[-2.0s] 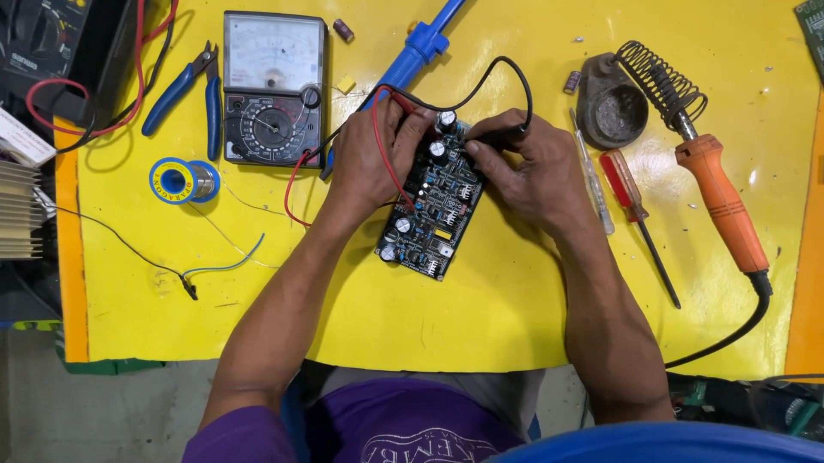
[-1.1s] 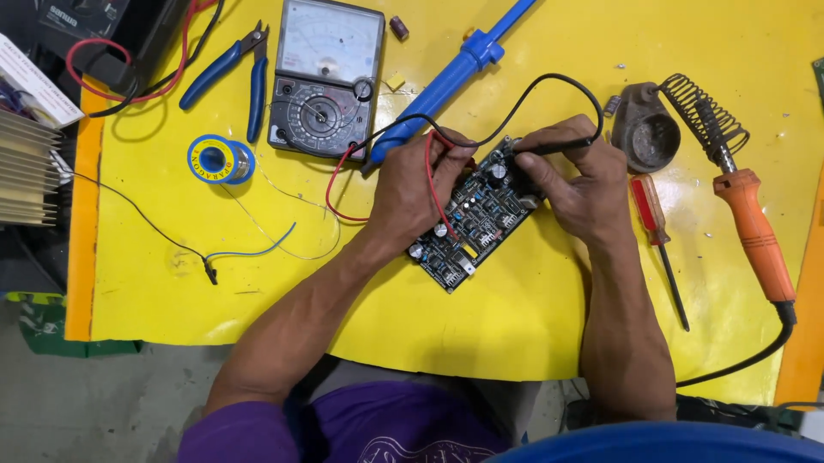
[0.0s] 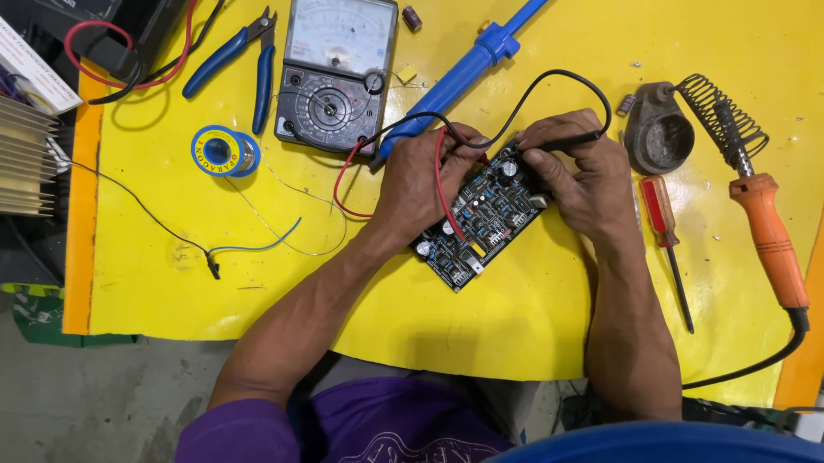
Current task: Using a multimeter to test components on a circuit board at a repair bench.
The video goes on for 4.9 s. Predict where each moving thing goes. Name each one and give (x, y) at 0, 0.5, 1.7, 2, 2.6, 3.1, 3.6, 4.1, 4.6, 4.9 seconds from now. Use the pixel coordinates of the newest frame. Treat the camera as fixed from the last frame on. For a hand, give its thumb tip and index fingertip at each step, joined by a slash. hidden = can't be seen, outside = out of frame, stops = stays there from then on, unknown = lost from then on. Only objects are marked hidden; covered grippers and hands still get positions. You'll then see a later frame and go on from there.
red multimeter probe: (463, 143) (463, 142) (453, 153) (453, 154) (457, 157) (456, 157) (456, 157) (456, 157) (453, 193) (451, 165)
black multimeter probe: (564, 141) (563, 142) (534, 166) (533, 166) (535, 166) (533, 164) (538, 164) (538, 169) (515, 204) (510, 200)
left hand: (475, 140)/(486, 143) (480, 138)/(487, 145) (472, 146)/(471, 158) (469, 145)/(468, 158) (474, 163)/(481, 164) (476, 165)/(480, 163) (479, 164)/(479, 158) (475, 160)/(477, 160) (474, 205)/(467, 211) (475, 175)/(476, 170)
right hand: (528, 150)/(524, 144) (526, 152)/(523, 145) (502, 174)/(501, 166) (501, 174)/(500, 168) (501, 178)/(502, 172) (500, 174)/(500, 168) (501, 174)/(501, 171) (498, 178)/(498, 172) (501, 194)/(497, 179) (507, 176)/(514, 180)

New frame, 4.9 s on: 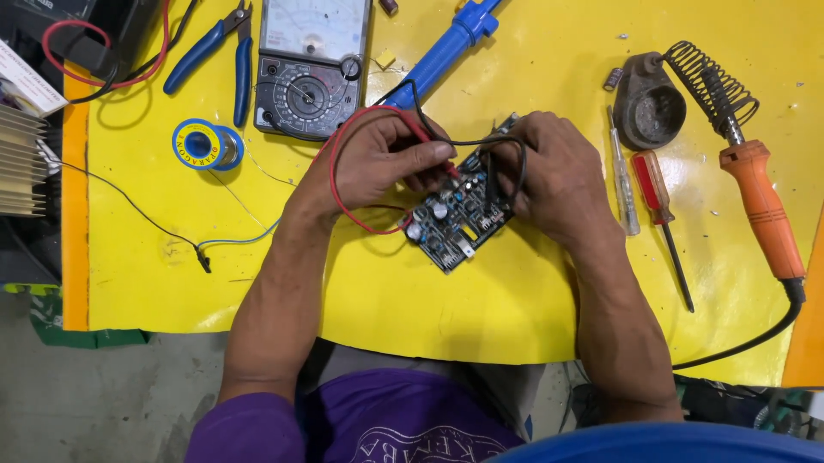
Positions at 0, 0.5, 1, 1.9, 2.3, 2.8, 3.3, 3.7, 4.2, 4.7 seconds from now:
black circuit board: (469, 198) (480, 177) stops
red multimeter probe: (431, 145) (440, 139) (441, 142) (438, 136) (457, 156) (462, 172) stops
black multimeter probe: (496, 180) (545, 126) (530, 137) (543, 131) (537, 144) (531, 147) stops
left hand: (455, 154)/(457, 150) (462, 150)/(464, 136) (457, 148)/(463, 136) (455, 145)/(463, 137) (470, 161)/(479, 152) (470, 168)/(483, 167) (471, 165)/(482, 167) (469, 165)/(482, 166) stops
right hand: (491, 156)/(499, 160) (508, 137)/(510, 130) (498, 142)/(497, 130) (505, 141)/(508, 134) (501, 157)/(505, 150) (500, 161)/(497, 152) stops

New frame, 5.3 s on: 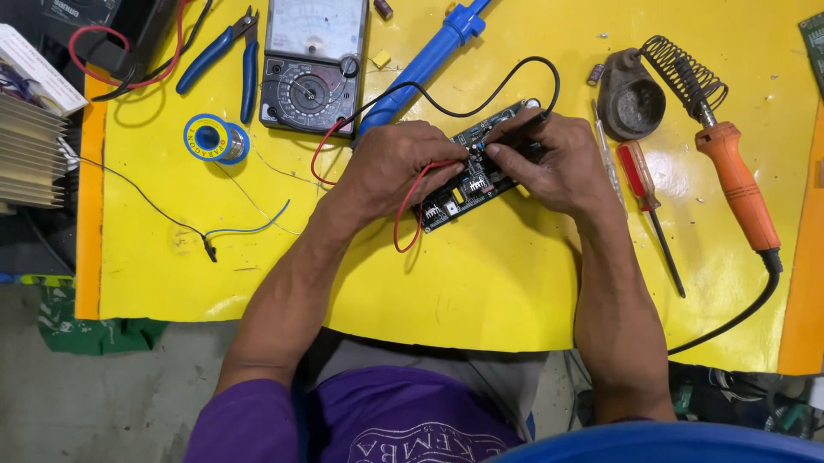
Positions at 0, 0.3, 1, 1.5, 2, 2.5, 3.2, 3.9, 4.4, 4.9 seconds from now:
red multimeter probe: (448, 162) (448, 161) (448, 159) (449, 160) (450, 164) (455, 149) (452, 141) (432, 147) (431, 159) (402, 119)
black multimeter probe: (515, 132) (515, 133) (515, 132) (515, 134) (516, 138) (520, 134) (518, 135) (506, 138) (503, 148) (563, 110)
left hand: (456, 164)/(468, 158) (456, 164)/(468, 159) (457, 161)/(468, 157) (457, 161)/(469, 156) (462, 165)/(474, 161) (471, 154)/(468, 152) (472, 148)/(471, 151) (445, 154)/(448, 148) (447, 163)/(443, 160) (426, 125)/(436, 114)
right hand: (491, 151)/(489, 141) (491, 152)/(487, 142) (490, 152)/(486, 141) (490, 152)/(486, 140) (488, 152)/(489, 142) (492, 152)/(487, 143) (490, 157)/(488, 144) (479, 155)/(476, 140) (473, 165)/(470, 149) (526, 125)/(522, 130)

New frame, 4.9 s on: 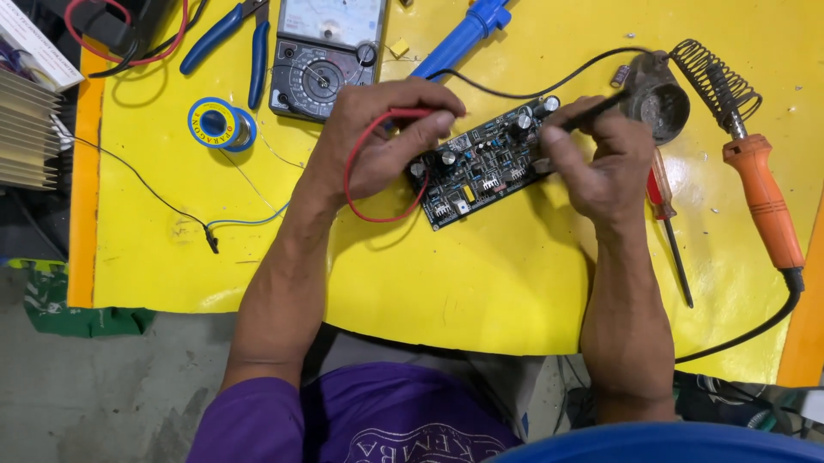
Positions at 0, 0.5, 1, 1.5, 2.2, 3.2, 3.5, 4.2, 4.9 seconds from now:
black circuit board: (488, 162) (488, 162) (484, 167) (486, 162) (465, 76) (505, 136) (508, 126) (513, 122) (512, 119)
red multimeter probe: (422, 113) (439, 110) (334, 40) (356, 155) stops
black multimeter probe: (592, 113) (495, 137) (369, 54) (368, 124) stops
left hand: (451, 122)/(461, 110) (459, 116)/(462, 98) (329, 50)/outside (281, 36)/outside (431, 90)/(423, 63) (451, 111)/(471, 107) (477, 137)/(473, 106) (482, 148)/(473, 100) (483, 141)/(470, 99)
right hand: (551, 126)/(545, 130) (539, 172)/(512, 132) (506, 209)/(515, 109) (501, 194)/(531, 116) (703, 78)/(696, 72) (574, 104)/(573, 82) (579, 104)/(582, 71) (504, 136)/(590, 64) (501, 136)/(584, 61)

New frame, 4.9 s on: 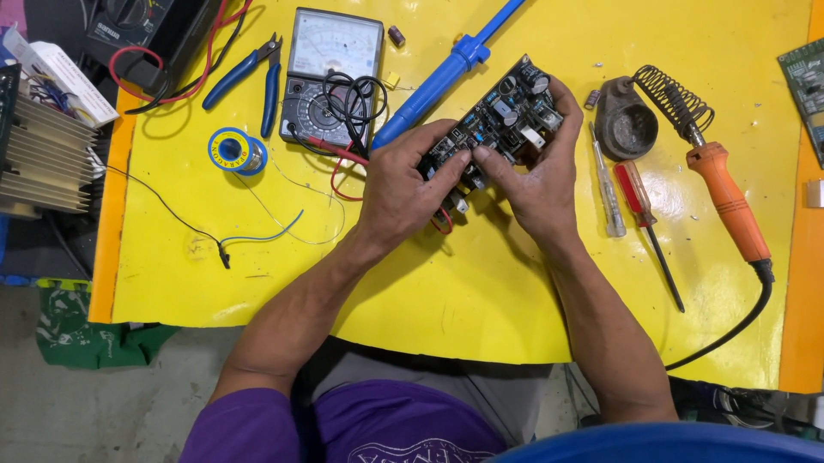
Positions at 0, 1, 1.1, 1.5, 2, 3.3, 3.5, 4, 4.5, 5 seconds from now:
black circuit board: (491, 135) (484, 149) (483, 150) (485, 147) (493, 137) (510, 117) (509, 117) (467, 77) (333, 28) (288, 28)
red multimeter probe: (340, 152) (340, 152) (340, 152) (340, 152) (340, 152) (340, 152) (340, 152) (340, 152) (340, 152) (400, 170)
left hand: (466, 155)/(454, 119) (462, 163)/(454, 137) (462, 162)/(461, 141) (466, 158)/(462, 136) (469, 157)/(462, 128) (469, 156)/(474, 117) (466, 149)/(475, 121) (445, 128)/(445, 103) (313, 56)/(297, 44) (294, 64)/(265, 53)
right hand: (480, 148)/(549, 83) (490, 144)/(539, 76) (492, 148)/(535, 80) (480, 163)/(538, 84) (485, 162)/(549, 69) (500, 149)/(572, 60) (500, 153)/(571, 59) (499, 143)/(507, 88) (572, 100)/(561, 92) (449, 196)/(430, 173)

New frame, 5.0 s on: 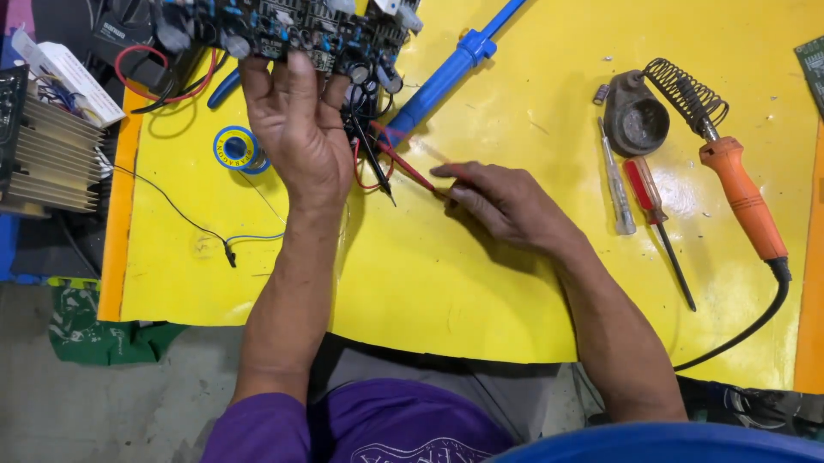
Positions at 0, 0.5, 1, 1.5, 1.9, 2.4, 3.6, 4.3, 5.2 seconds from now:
black circuit board: (294, 26) (469, 92) (394, 56) (328, 35) (329, 31) (320, 38) (434, 69) (459, 78) (473, 82)
red multimeter probe: (407, 168) (411, 178) (414, 184) (410, 183) (401, 224) stops
blue desoldering pump: (453, 69) (453, 69) (453, 69) (453, 69) (451, 71) (525, 80) (558, 72) stops
left hand: (299, 62)/(270, 52) (459, 131)/(454, 125) (366, 72)/(359, 52) (302, 47)/(297, 29) (308, 42)/(297, 22) (298, 44)/(293, 63) (419, 92)/(418, 87) (439, 114)/(428, 111) (460, 118)/(431, 121)
right hand: (455, 194)/(436, 171) (533, 140)/(538, 90) (737, 99)/(704, 72) (425, 196)/(423, 141) (462, 130)/(461, 81) (496, 130)/(502, 101) (516, 131)/(521, 139) (551, 119)/(531, 105) (573, 89)/(566, 64)

